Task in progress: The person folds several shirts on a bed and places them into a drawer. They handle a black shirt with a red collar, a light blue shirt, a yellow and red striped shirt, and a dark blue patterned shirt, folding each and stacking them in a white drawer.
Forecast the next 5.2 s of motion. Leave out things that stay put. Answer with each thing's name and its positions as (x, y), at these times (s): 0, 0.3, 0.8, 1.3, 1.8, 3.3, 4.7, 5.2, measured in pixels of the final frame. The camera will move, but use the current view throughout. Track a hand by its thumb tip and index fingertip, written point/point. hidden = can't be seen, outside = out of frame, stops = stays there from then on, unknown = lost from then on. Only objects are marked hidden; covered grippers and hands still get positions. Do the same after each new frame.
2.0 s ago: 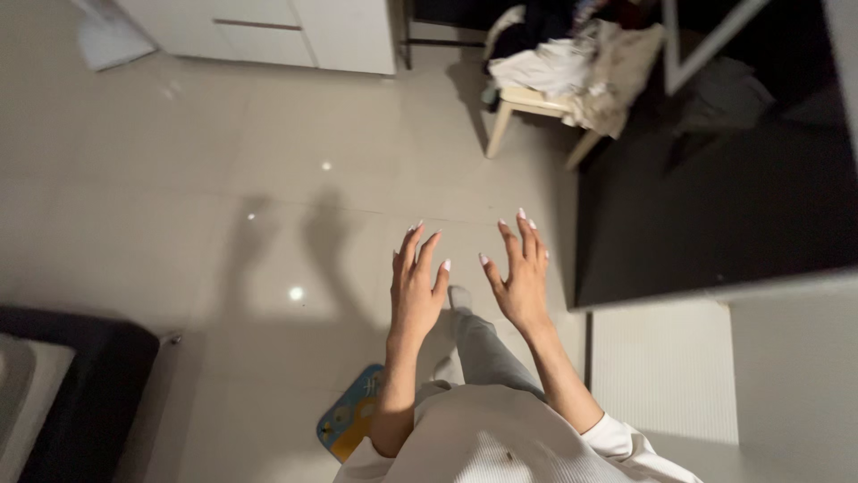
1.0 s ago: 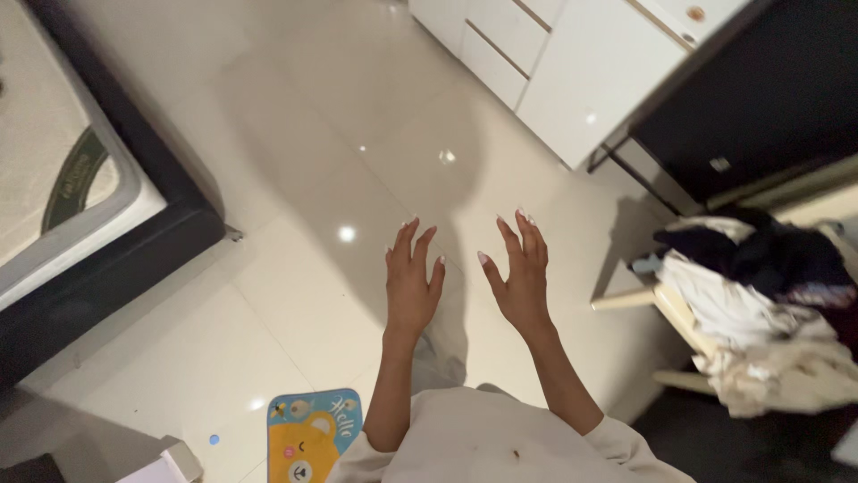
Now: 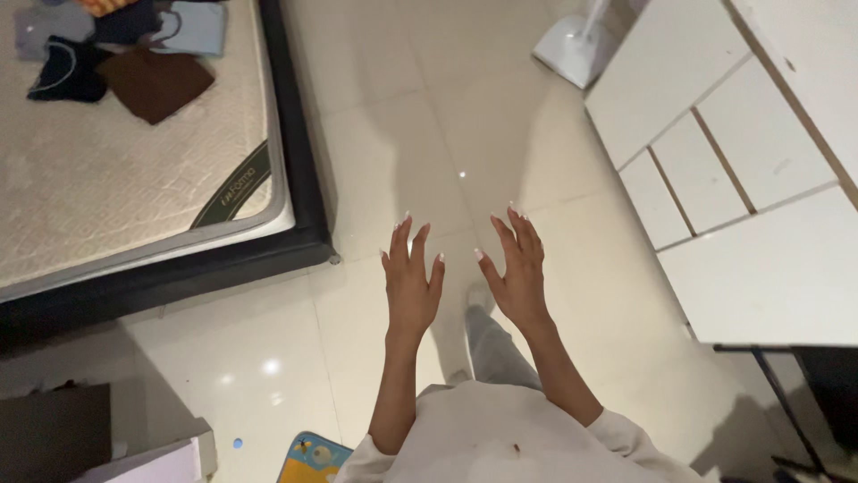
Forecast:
left hand: (440, 258)/(426, 226) (402, 171)/(384, 143) (369, 54)/(349, 27) outside outside outside outside outside
right hand: (480, 253)/(495, 216) (439, 162)/(449, 125) (396, 35)/(400, 1) outside outside outside outside outside

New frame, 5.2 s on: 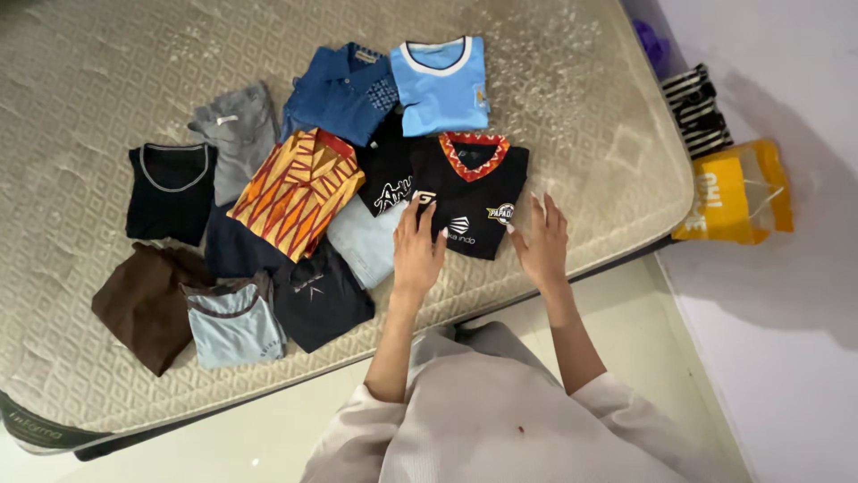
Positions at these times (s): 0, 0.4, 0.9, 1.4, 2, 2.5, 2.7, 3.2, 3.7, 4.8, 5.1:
black shirt with red collar: (469, 195) (469, 195) (469, 195) (469, 195) (469, 195) (476, 193) (477, 195) (477, 193) (476, 196) (488, 189) (483, 169)
left hand: (443, 234)/(431, 203) (437, 202)/(427, 177) (440, 178)/(419, 153) (439, 163)/(428, 154) (430, 156)/(420, 147) (440, 168)/(432, 156) (442, 156)/(423, 141) (431, 153)/(419, 143) (442, 176)/(427, 174) (458, 183)/(443, 174) (452, 181)/(443, 168)
right hand: (513, 231)/(533, 196) (503, 216)/(521, 177) (506, 198)/(521, 158) (497, 195)/(513, 158) (499, 188)/(519, 155) (495, 191)/(522, 163) (498, 199)/(521, 172) (503, 194)/(523, 165) (495, 189)/(515, 168) (518, 168)/(525, 141) (522, 153)/(528, 122)

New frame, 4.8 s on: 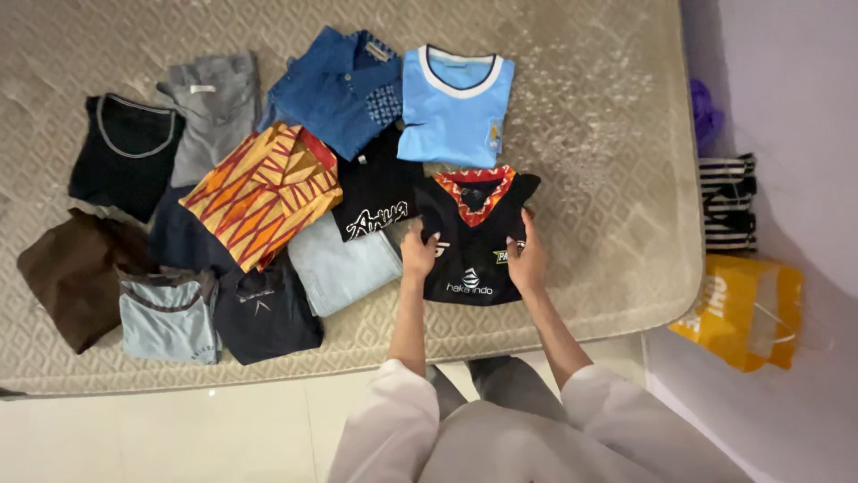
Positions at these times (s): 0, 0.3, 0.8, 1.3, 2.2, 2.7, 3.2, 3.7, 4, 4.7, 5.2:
black shirt with red collar: (475, 237) (471, 226) (421, 237) (270, 333) outside outside outside outside outside outside outside
left hand: (438, 232)/(424, 217) (426, 240)/(419, 223) (372, 272)/(344, 244) (230, 390)/(176, 383) outside outside outside outside outside outside outside
right hand: (508, 238)/(524, 209) (512, 235)/(526, 203) (471, 235)/(480, 196) (297, 315)/(273, 282) outside outside outside outside outside outside outside

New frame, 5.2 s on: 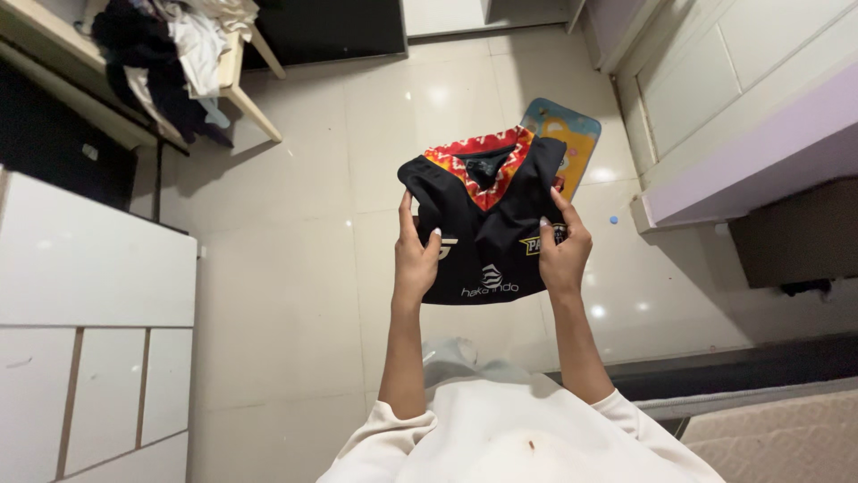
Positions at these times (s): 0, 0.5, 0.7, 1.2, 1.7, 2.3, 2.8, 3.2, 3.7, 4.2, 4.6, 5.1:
black shirt with red collar: (487, 220) (531, 97) (539, 22) outside outside outside outside outside outside outside outside outside
left hand: (435, 232)/(407, 190) (480, 114)/(462, 80) (491, 43)/outside outside outside outside outside outside outside outside outside outside
right hand: (543, 220)/(552, 189) (581, 109)/(592, 81) (587, 50)/(600, 21) outside outside outside outside outside outside outside outside outside

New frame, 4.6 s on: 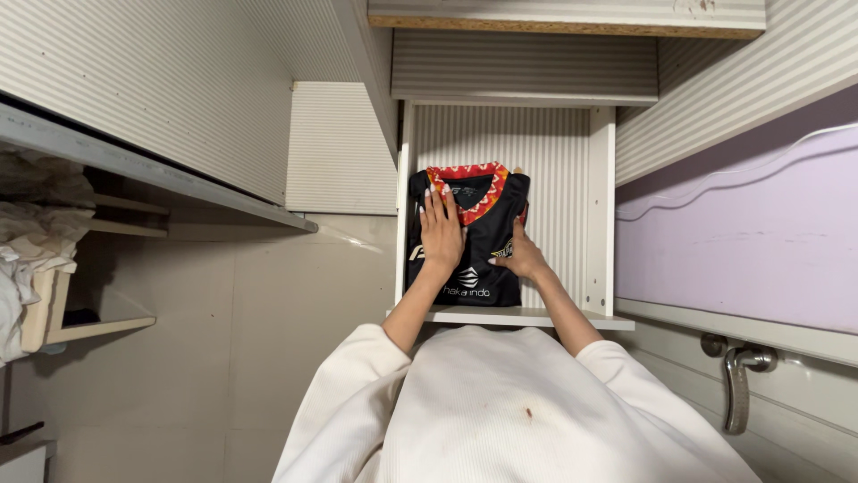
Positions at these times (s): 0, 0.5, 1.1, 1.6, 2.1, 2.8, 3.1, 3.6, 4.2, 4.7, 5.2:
left hand: (466, 227)/(445, 186) (473, 242)/(456, 190) (464, 272)/(457, 202) (464, 267)/(454, 201) (463, 266)/(454, 203) (462, 262)/(455, 204) (464, 262)/(457, 202) (458, 240)/(445, 200) (275, 312)/(243, 288) (117, 465)/(76, 460) outside
right hand: (489, 263)/(518, 213) (499, 257)/(519, 200) (495, 259)/(503, 202) (498, 292)/(507, 216) (495, 281)/(513, 208) (487, 282)/(504, 207) (486, 282)/(505, 208) (467, 244)/(496, 202) (322, 281)/(323, 239) (147, 423)/(127, 379) outside

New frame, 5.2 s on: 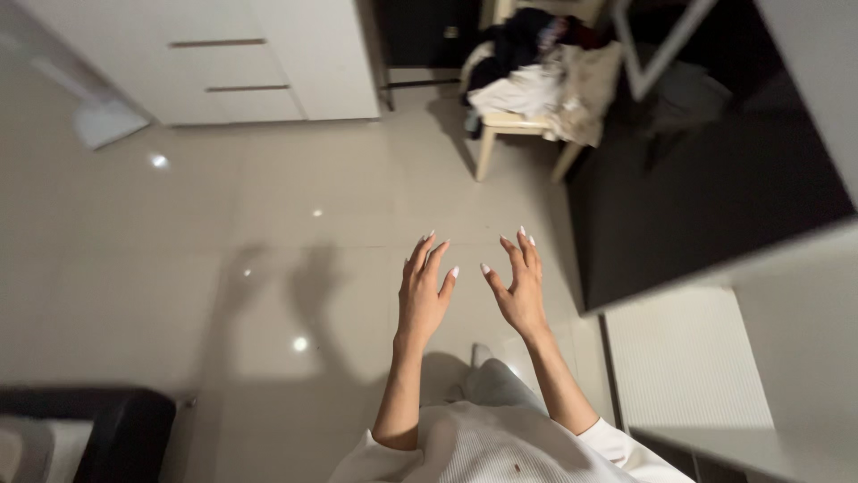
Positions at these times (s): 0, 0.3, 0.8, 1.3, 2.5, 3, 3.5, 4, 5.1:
left hand: (455, 269)/(445, 241) (366, 250)/(347, 227) (240, 188)/(213, 173) (166, 172)/(134, 163) outside outside outside outside outside
right hand: (484, 268)/(503, 240) (400, 236)/(409, 205) (272, 162)/(269, 133) (194, 150)/(179, 123) outside outside outside outside outside

